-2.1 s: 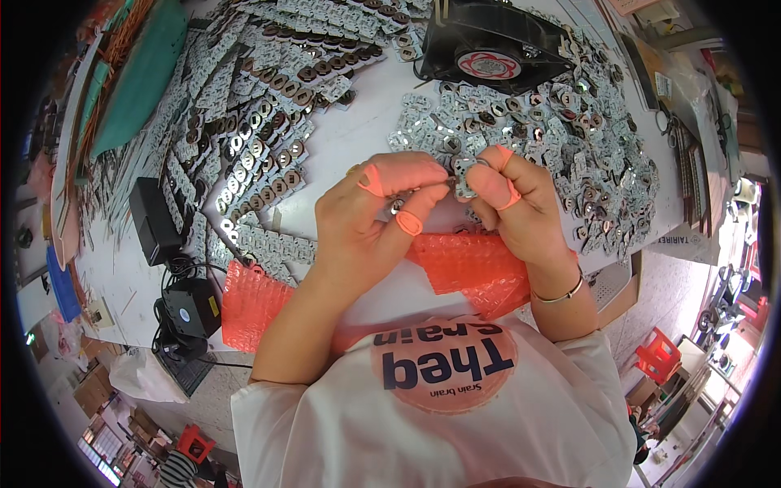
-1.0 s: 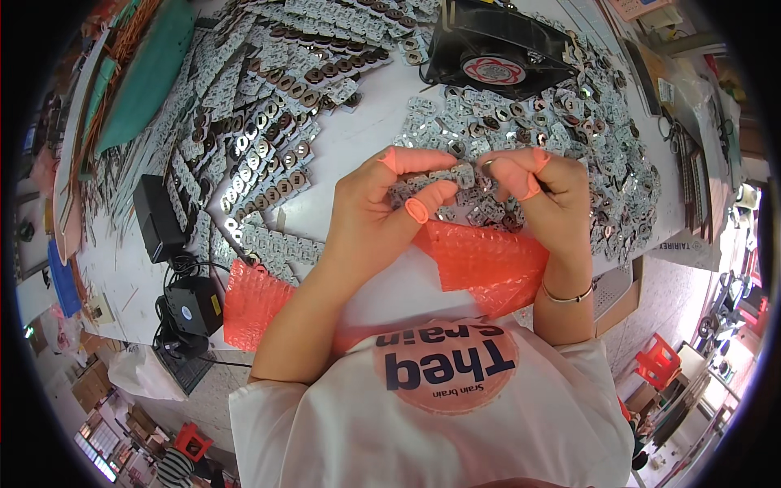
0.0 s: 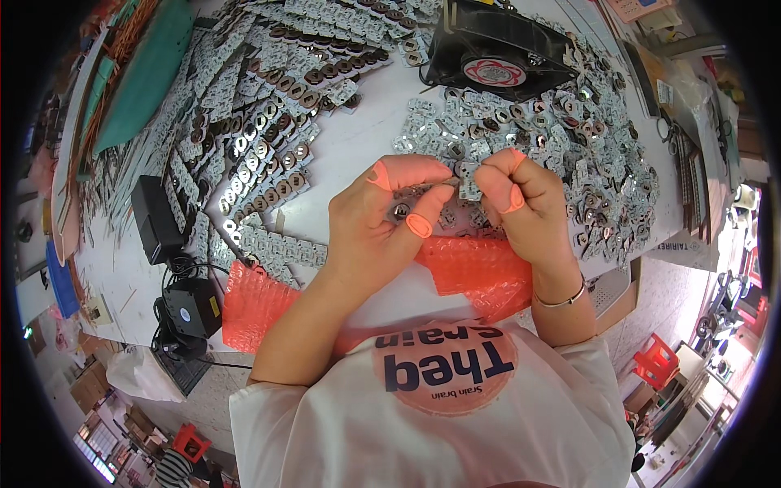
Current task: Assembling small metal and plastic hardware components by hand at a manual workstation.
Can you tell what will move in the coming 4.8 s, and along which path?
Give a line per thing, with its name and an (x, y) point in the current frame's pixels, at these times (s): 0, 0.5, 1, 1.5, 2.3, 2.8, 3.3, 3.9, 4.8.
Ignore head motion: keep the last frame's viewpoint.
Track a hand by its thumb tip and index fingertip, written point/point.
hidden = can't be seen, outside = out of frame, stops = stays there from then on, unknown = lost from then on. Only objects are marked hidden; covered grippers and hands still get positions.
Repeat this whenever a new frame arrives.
white circuit board strip with metal discs: (433, 190) (428, 186) (439, 190) (436, 194) (451, 182) (454, 182) (458, 189) (460, 197) (465, 186)
small metal scraping blade: (478, 167) (474, 167) (468, 183) (474, 180) (482, 174) (483, 163) (477, 175) hidden hidden
right hand: (480, 177)/(480, 190) (488, 164)/(479, 173) (478, 193)/(472, 197) (491, 175)/(488, 188) (496, 168)/(500, 172) (497, 171)/(490, 166) (492, 184)/(482, 181) (484, 195)/(478, 195) (482, 179)/(481, 195)

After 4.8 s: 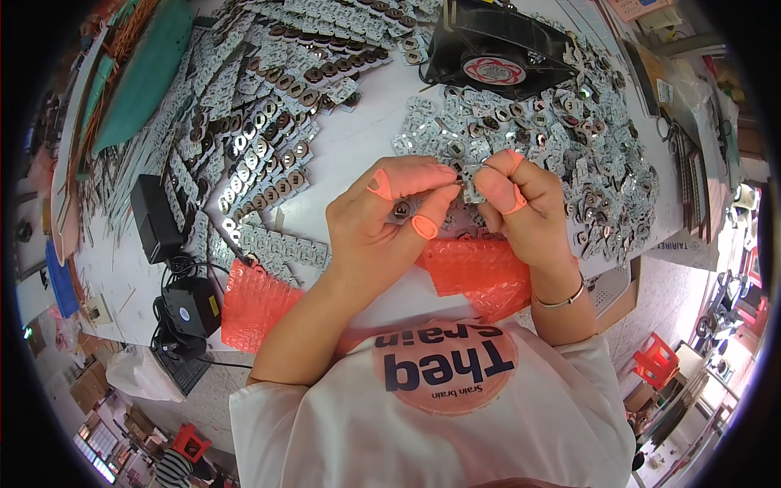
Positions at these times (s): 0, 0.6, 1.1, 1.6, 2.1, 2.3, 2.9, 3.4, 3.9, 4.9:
white circuit board strip with metal discs: (464, 184) (461, 181) (471, 195) (474, 181) (470, 177) (471, 176) (478, 177) (475, 186) (482, 189) hidden
white circuit board strip with metal discs: (283, 245) (283, 245) (283, 245) (283, 245) (283, 245) (283, 245) (283, 245) (283, 245) (283, 245) (342, 247)
small metal scraping blade: hidden (484, 168) hidden hidden hidden hidden hidden hidden hidden (427, 238)
left hand: (447, 195)/(444, 176) (451, 196)/(459, 173) (452, 207)/(460, 177) (462, 214)/(453, 171) (455, 203)/(449, 171) (449, 201)/(446, 172) (458, 209)/(453, 176) (463, 218)/(460, 183) (479, 220)/(464, 165) (353, 256)/(340, 224)
right hand: (481, 177)/(480, 193) (502, 166)/(495, 167) (483, 185)/(476, 192) (487, 172)/(482, 183) (491, 162)/(483, 180) (490, 163)/(482, 183) (498, 165)/(486, 190) (485, 184)/(478, 201) (501, 175)/(501, 199) (439, 243)/(447, 240)

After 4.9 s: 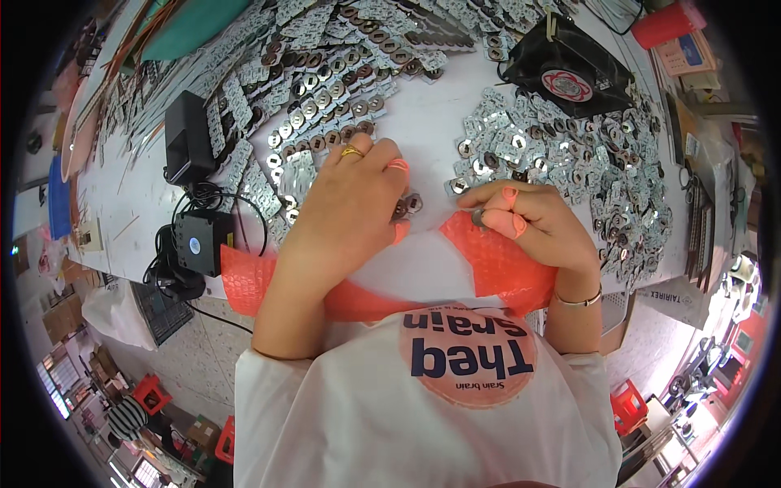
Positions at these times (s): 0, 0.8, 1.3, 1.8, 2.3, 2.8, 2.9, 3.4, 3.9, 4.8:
white circuit board strip with metal discs: (397, 207) (501, 169) (512, 166) (513, 168) (511, 156) (518, 169) (518, 171) (526, 171) stops
small metal scraping blade: (478, 218) (526, 173) (526, 172) (526, 171) (525, 171) (523, 177) (524, 175) hidden hidden (519, 181)
left hand: (396, 223)/(395, 186) (497, 180)/(496, 160) (511, 186)/(508, 162) (502, 187)/(506, 160) (501, 173)/(504, 151) (510, 183)/(508, 160) (506, 185)/(504, 162) (505, 188)/(513, 163) (518, 209)/(527, 196) (504, 190)/(502, 163)
right hand: (492, 224)/(495, 225) (534, 182)/(530, 188) (546, 175)/(532, 186) (542, 172)/(534, 186) (540, 166)/(537, 177) (536, 189)/(528, 182) (532, 188)/(524, 186) (542, 174)/(537, 185) (545, 170)/(542, 180) (531, 192)/(527, 187)

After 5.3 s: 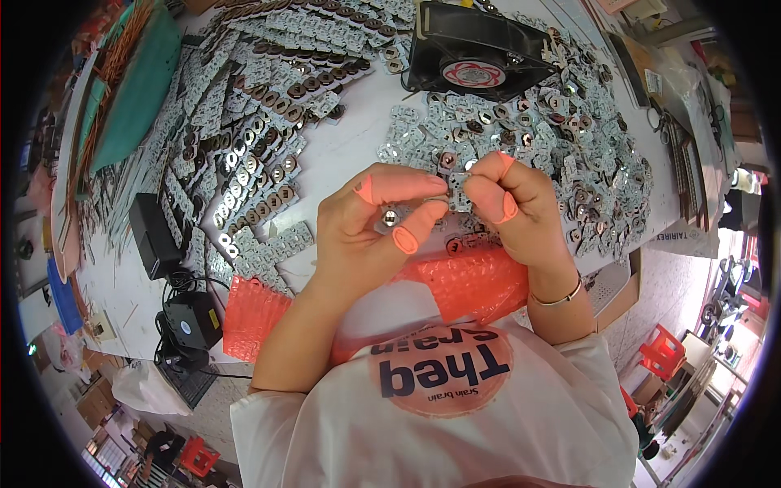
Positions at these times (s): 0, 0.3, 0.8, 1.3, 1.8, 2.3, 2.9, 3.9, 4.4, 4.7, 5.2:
white circuit board strip with metal discs: (444, 196) (446, 192) (446, 187) (447, 194) (454, 215) (466, 189) hidden hidden hidden hidden hidden
white circuit board strip with metal discs: (277, 248) (277, 248) (277, 248) (277, 248) (277, 248) (277, 248) (288, 240) (416, 214) (407, 212) (416, 204) (424, 194)
small metal scraping blade: hidden hidden hidden (459, 185) hidden hidden (423, 251) (450, 198) hidden hidden hidden
left hand: (435, 214)/(432, 185) (431, 209)/(427, 183) (432, 205)/(431, 178) (436, 210)/(440, 179) (437, 222)/(440, 187) (453, 220)/(440, 188) (297, 250)/(285, 222) (431, 230)/(420, 196) (431, 221)/(425, 200) (425, 214)/(418, 192) (422, 202)/(420, 184)
right hand: (469, 185)/(471, 196) (467, 183)/(472, 197) (472, 173)/(477, 184) (466, 197)/(459, 193) (460, 198)/(462, 209) (481, 167)/(479, 183) (429, 252)/(429, 244) (457, 205)/(460, 209) (469, 184)/(464, 193) (459, 188)/(463, 198) (461, 180)/(464, 192)

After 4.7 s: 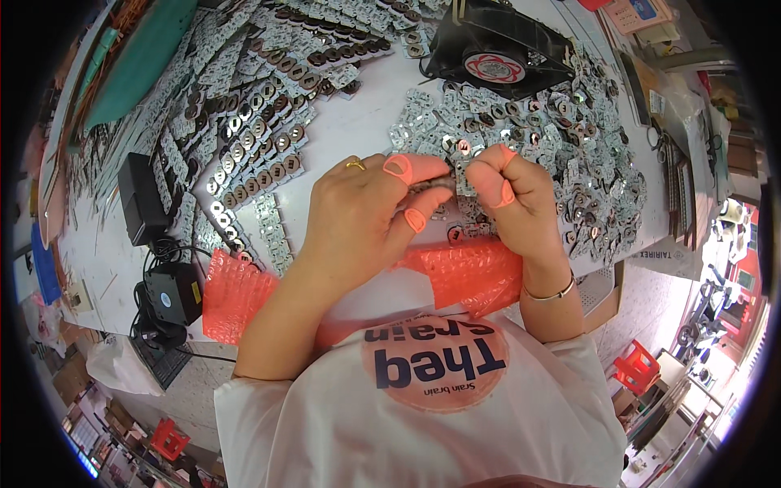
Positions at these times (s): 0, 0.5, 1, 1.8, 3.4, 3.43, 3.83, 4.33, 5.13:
white circuit board strip with metal discs: (425, 187) (435, 177) (459, 171) (420, 184) (426, 175) (423, 174) (419, 182) (423, 175) (448, 182)
small metal scraping blade: hidden hidden hidden (467, 174) (466, 159) (478, 155) (456, 176) hidden hidden
left hand: (433, 197)/(428, 175) (430, 185)/(432, 167) (435, 185)/(443, 163) (436, 192)/(437, 172) (435, 177)/(442, 156) (433, 178)/(439, 155) (437, 192)/(430, 165) (444, 193)/(433, 168) (443, 189)/(446, 169)
right hand: (470, 175)/(470, 187) (473, 167)/(472, 180) (481, 157)/(477, 166) (482, 182)/(475, 174) (486, 159)/(481, 162) (492, 157)/(487, 159) (467, 188)/(464, 183) (488, 172)/(469, 182) (481, 166)/(475, 173)

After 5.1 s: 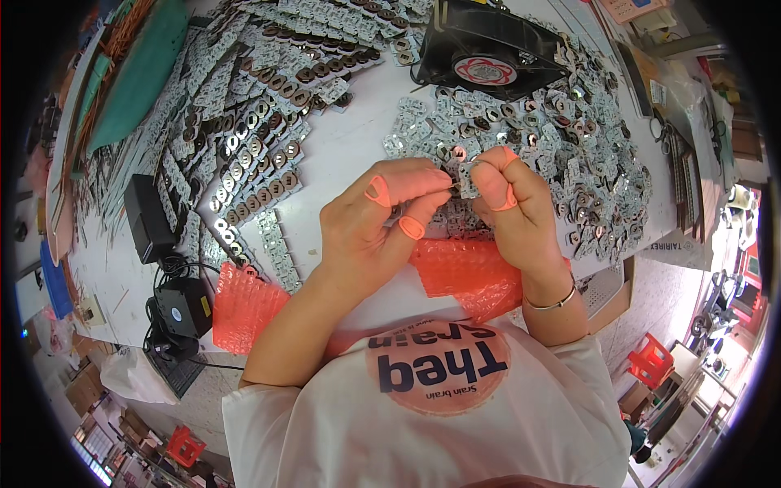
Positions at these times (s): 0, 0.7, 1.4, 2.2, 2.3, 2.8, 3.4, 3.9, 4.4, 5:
white circuit board strip with metal discs: (442, 192) (432, 189) (443, 194) (440, 181) (445, 182) (453, 193) (448, 184) (457, 184) (438, 183) (449, 211)
right hand: (476, 173)/(471, 179) (471, 190)/(467, 185) (474, 183)/(474, 193) (469, 175)/(466, 173) (474, 178)/(468, 165) (470, 186)/(470, 191) (466, 179)/(471, 190) (474, 171)/(472, 186) (466, 194)/(465, 190) (457, 200)/(463, 214)

